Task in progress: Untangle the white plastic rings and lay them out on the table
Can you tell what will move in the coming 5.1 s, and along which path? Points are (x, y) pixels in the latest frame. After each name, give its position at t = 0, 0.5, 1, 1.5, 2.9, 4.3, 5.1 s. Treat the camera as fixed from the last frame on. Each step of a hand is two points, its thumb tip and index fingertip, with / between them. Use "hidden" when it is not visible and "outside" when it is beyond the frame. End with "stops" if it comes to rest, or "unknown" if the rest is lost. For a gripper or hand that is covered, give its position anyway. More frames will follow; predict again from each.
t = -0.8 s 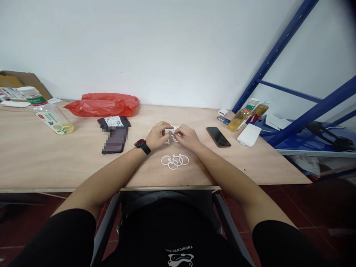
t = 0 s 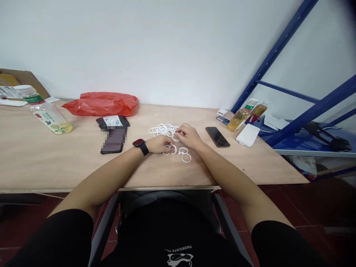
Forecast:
tangled cluster of white rings: (170, 149) (169, 135) (169, 135) (169, 138) (173, 137) (165, 136) hidden
white plastic ring: (186, 158) (186, 158) (186, 158) (186, 158) (186, 158) (186, 158) (179, 151)
white plastic ring: (183, 151) (183, 151) (183, 151) (183, 151) (183, 151) (183, 151) (178, 144)
left hand: (173, 151)/(173, 151) (173, 133)/(170, 131) (172, 136)/(171, 129) (169, 137)/(173, 134) (170, 141)/(174, 142) (161, 132)/(165, 133) (171, 136)/(171, 136)
right hand: (176, 133)/(175, 134) (175, 137)/(173, 135) (173, 137)/(171, 136) (179, 133)/(176, 133) (178, 134)/(173, 132) (180, 135)/(178, 133) (178, 150)/(177, 141)

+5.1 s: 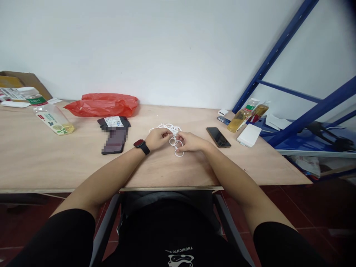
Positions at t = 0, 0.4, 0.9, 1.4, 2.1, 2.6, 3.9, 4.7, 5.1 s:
white plastic ring: (179, 152) (179, 152) (173, 140) (173, 141) (171, 138) (171, 140) (169, 139) hidden hidden
left hand: (172, 136)/(172, 137) (177, 150)/(177, 148) (175, 139)/(175, 140) (173, 135)/(172, 131) (170, 133)/(175, 130) (169, 136)/(174, 135) (167, 134)/(172, 134) (170, 138)/(166, 124) (172, 148)/(167, 124)
right hand: (179, 150)/(178, 141) (181, 143)/(182, 140) (183, 144)/(181, 145) (180, 140)/(179, 139) (180, 137)/(176, 136) (181, 137)/(175, 136) (182, 137)/(175, 138) (175, 140)/(176, 124) (170, 144)/(171, 126)

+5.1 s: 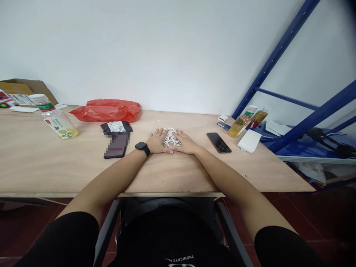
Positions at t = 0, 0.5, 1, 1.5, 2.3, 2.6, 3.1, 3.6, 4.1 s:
pile of white plastic rings: (171, 139) (172, 132) (173, 131) (170, 129) stops
left hand: (173, 153)/(168, 130) (174, 143)/(171, 126) (172, 142)/(172, 128) (168, 139)/(169, 138) (175, 142)/(174, 141) (175, 141)/(174, 140) (175, 142)/(176, 141) stops
right hand: (171, 150)/(172, 132) (172, 141)/(171, 127) (176, 139)/(176, 126) (174, 143)/(172, 134) (176, 142)/(173, 139) (175, 141)/(173, 139) (176, 143)/(175, 142) stops

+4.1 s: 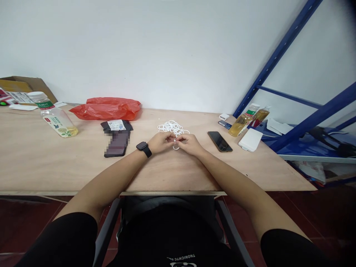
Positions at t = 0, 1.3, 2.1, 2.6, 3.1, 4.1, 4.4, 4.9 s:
white plastic ring: (176, 145) (172, 157) (172, 157) (172, 157) (173, 157) (163, 157) stops
white plastic ring: hidden (169, 137) (170, 138) (171, 143) (170, 150) (156, 151) stops
left hand: (176, 142)/(176, 141) (170, 142)/(172, 136) (170, 140)/(170, 140) (173, 143)/(172, 145) (177, 155)/(173, 151) (168, 129)/(168, 132) (171, 134)/(171, 135) (174, 137)/(173, 138)
right hand: (177, 142)/(175, 143) (172, 139)/(172, 138) (171, 141)/(169, 141) (176, 137)/(174, 135) (178, 137)/(177, 134) (174, 140)/(171, 141) (175, 139)/(171, 139) (174, 137)/(172, 136)

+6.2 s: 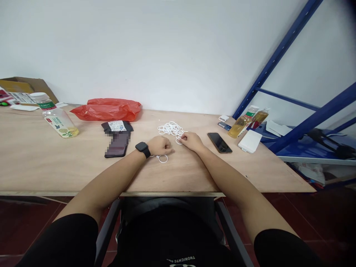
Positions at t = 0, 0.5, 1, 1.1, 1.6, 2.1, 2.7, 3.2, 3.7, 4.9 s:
white plastic ring: (163, 158) (163, 158) (163, 158) (163, 158) (163, 158) (163, 158) (163, 158) (163, 159) (156, 157) (156, 157)
white plastic ring: (180, 140) (175, 144) (174, 143) (173, 143) (174, 143) (175, 142) (169, 145) hidden hidden hidden
left hand: (174, 150)/(167, 151) (174, 139)/(175, 139) (176, 138)/(173, 139) (176, 138)/(173, 139) (176, 138)/(174, 139) (175, 137)/(174, 137) (170, 147)/(174, 147) (172, 162)/(168, 154) (167, 155)/(163, 149) (174, 138)/(173, 138)
right hand: (181, 140)/(182, 140) (175, 140)/(173, 140) (174, 139)/(173, 140) (175, 139)/(173, 139) (176, 139)/(173, 140) (176, 137)/(173, 138) (183, 138)/(180, 134) (182, 138)/(180, 138) (182, 135)/(180, 135) (175, 139)/(172, 138)

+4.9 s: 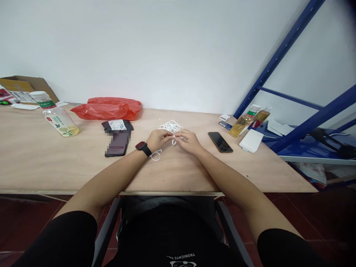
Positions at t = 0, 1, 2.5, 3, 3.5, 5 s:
left hand: (174, 137)/(174, 137) (173, 136)/(173, 137) (171, 143)/(171, 142) (174, 140)/(170, 144) (173, 140)/(174, 139) (173, 141)/(173, 140)
right hand: (175, 138)/(173, 138) (176, 134)/(175, 134) (174, 143)/(171, 143) (173, 139)/(171, 141) (174, 137)/(175, 130) (175, 140)/(173, 140)

